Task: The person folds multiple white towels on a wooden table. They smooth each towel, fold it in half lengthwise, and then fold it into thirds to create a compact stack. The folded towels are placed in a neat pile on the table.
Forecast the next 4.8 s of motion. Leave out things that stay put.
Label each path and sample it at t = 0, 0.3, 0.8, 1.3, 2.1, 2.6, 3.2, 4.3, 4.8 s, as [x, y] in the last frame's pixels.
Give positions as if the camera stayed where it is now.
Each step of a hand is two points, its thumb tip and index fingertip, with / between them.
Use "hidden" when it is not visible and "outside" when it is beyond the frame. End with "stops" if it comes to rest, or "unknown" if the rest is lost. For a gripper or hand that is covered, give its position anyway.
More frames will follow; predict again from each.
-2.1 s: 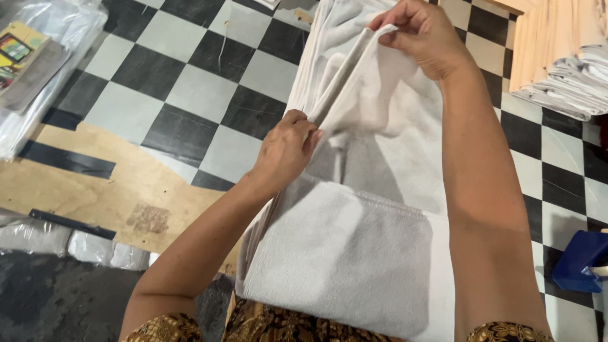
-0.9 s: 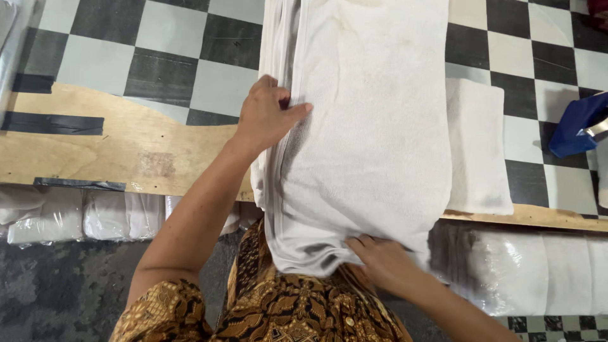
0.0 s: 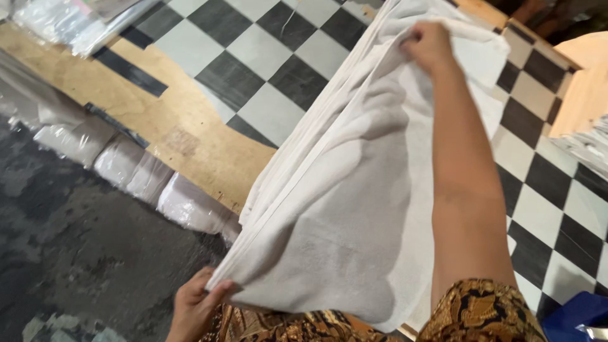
white towel: [361, 190] [343, 176] [348, 170] [351, 183] [391, 190] [380, 188] [396, 182] [368, 172] [364, 177]
left hand: [232, 283]/[235, 287] [222, 276]/[229, 280] [230, 273]/[231, 273] [231, 295]/[230, 292] [264, 311]/[275, 292] [264, 233]/[258, 226] [294, 289]/[292, 272] [255, 214]/[252, 210] [283, 165]/[271, 165]
right hand: [404, 42]/[407, 31] [368, 32]/[378, 23] [368, 51]/[374, 43] [428, 16]/[425, 9] [464, 46]/[468, 41] [399, 24]/[401, 29] [422, 59]/[424, 51] [475, 102]/[484, 118] [456, 170]/[464, 175]

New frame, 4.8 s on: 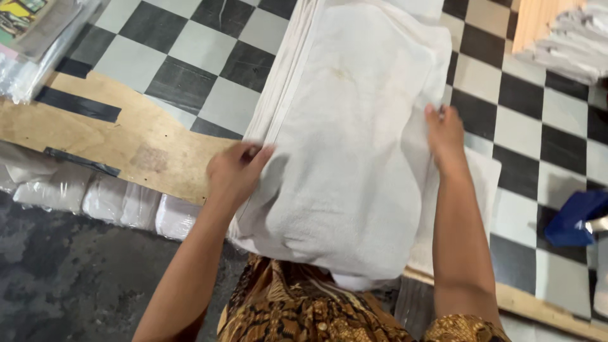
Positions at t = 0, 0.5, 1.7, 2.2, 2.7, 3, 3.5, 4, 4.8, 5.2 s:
white towel: [347, 143] [357, 140] [361, 125] [359, 126] [357, 130] [360, 127] [353, 134] [354, 129] [355, 136] [355, 139]
left hand: [267, 155]/[255, 158] [313, 72]/[299, 62] outside/[326, 8] outside/[328, 3] [341, 4]/[327, 8] [342, 6]/[328, 11] [340, 8]/[325, 15] outside/[320, 6] [346, 31]/[341, 0] [346, 76]/[337, 42]
right hand: [429, 111]/[438, 113] [439, 130]/[445, 123] [432, 54]/[432, 37] [440, 60]/[433, 59] [431, 67]/[436, 53] [430, 42]/[448, 39] [453, 43]/[449, 42] [447, 21]/[452, 28] [393, 55]/[408, 27] [386, 84]/[404, 58]

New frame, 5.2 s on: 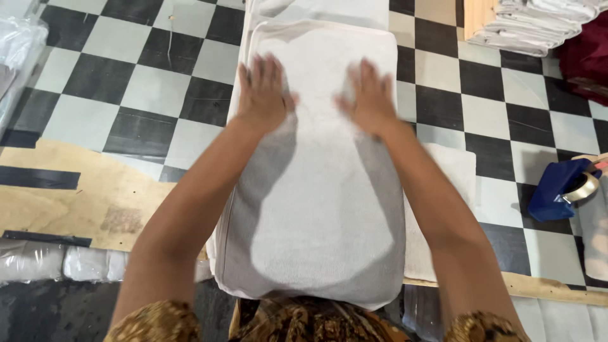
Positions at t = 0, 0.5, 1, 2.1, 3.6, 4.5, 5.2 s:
white towel: [316, 161] [315, 178] [319, 182] [328, 203] [297, 225] [310, 225] [312, 191]
left hand: [292, 98]/[276, 63] [236, 243]/[218, 232] [243, 291]/[234, 282] [258, 333]/[264, 334] outside outside [188, 193]/[211, 194]
right hand: [336, 100]/[349, 68] [370, 236]/[396, 204] [371, 297]/[376, 289] outside/[368, 310] [303, 320]/[299, 317] outside [413, 185]/[413, 175]

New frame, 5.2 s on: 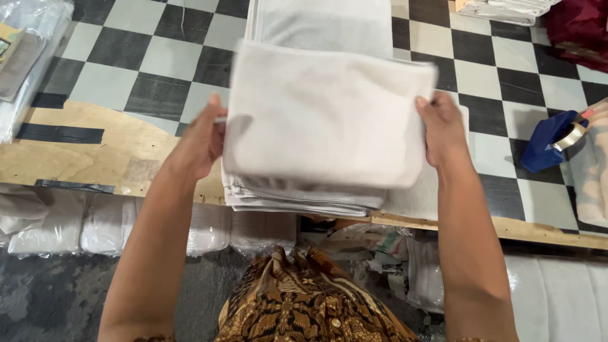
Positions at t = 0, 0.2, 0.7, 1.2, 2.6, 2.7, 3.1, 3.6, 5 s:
white towel: [328, 114] [324, 120] [324, 117] [330, 112] [327, 66] [320, 59] [328, 88] [460, 184] [467, 174]
white towel: hidden hidden hidden hidden [316, 152] [316, 152] [316, 152] [316, 152] [322, 87]
left hand: [220, 108]/[236, 120] [243, 122]/[244, 127] [244, 129]/[247, 142] [263, 172]/[249, 135] [257, 68]/[224, 81] [253, 66]/[231, 88] [270, 55]/[247, 48] [464, 115]/[458, 81] [271, 12]/[258, 1]
right hand: [420, 108]/[420, 103] [403, 116]/[406, 118] [371, 121]/[384, 95] [369, 172]/[377, 128] [393, 17]/[400, 27] [389, 18]/[400, 30] [419, 84]/[414, 92] [488, 231]/[501, 243] [362, 118]/[371, 95]

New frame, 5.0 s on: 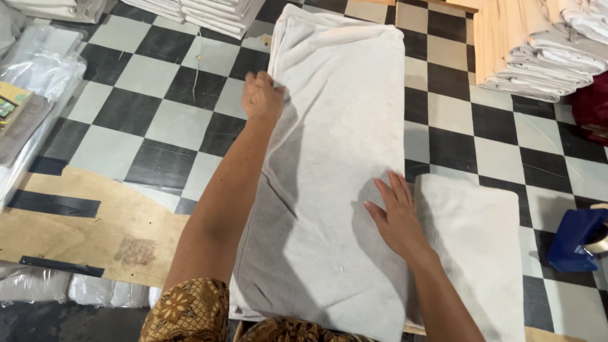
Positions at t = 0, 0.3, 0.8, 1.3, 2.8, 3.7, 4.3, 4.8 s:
white towel: [328, 176] [327, 160] [336, 139] [333, 142] [329, 203] [331, 149] [334, 145] [327, 218]
left hand: [282, 89]/[269, 80] [289, 76]/[277, 71] [294, 25]/[286, 29] [275, 40]/[261, 23] [245, 143]/[281, 176] [258, 152]/[250, 176] [265, 187]/[281, 163] [250, 288]/[260, 264]
right hand: [368, 203]/[378, 179] [354, 158]/[369, 133] [372, 96]/[385, 82] [383, 81]/[391, 69] [416, 184]/[414, 176] [315, 174]/[322, 140] [388, 195]/[381, 172] [399, 299]/[389, 269]

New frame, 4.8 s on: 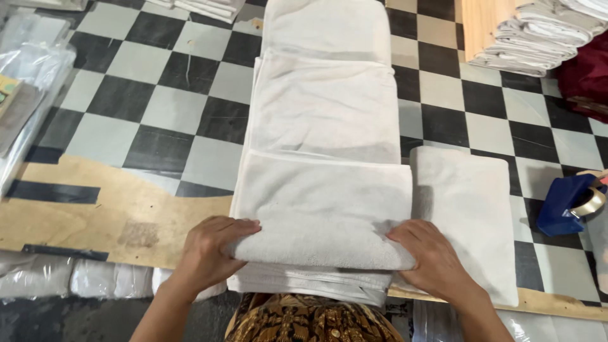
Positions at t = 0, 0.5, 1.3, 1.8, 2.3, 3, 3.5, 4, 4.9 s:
white towel: [323, 181] [323, 181] [328, 172] [329, 172] [327, 167] [329, 170] [333, 176] [341, 144] [324, 134]
left hand: [250, 248]/[259, 225] [265, 73]/[263, 73] [273, 55]/[267, 62] [279, 47]/[275, 60] [273, 46]/[268, 51] [304, 92]/[297, 65] [276, 162]/[282, 156] [243, 105]/[270, 132] [281, 127]/[270, 121]
right hand: [394, 258]/[384, 229] [407, 71]/[402, 62] [388, 55]/[389, 53] [393, 53]/[400, 50] [375, 102]/[377, 78] [376, 149]/[370, 129] [404, 280]/[400, 232] [415, 136]/[414, 127] [378, 181]/[373, 172]

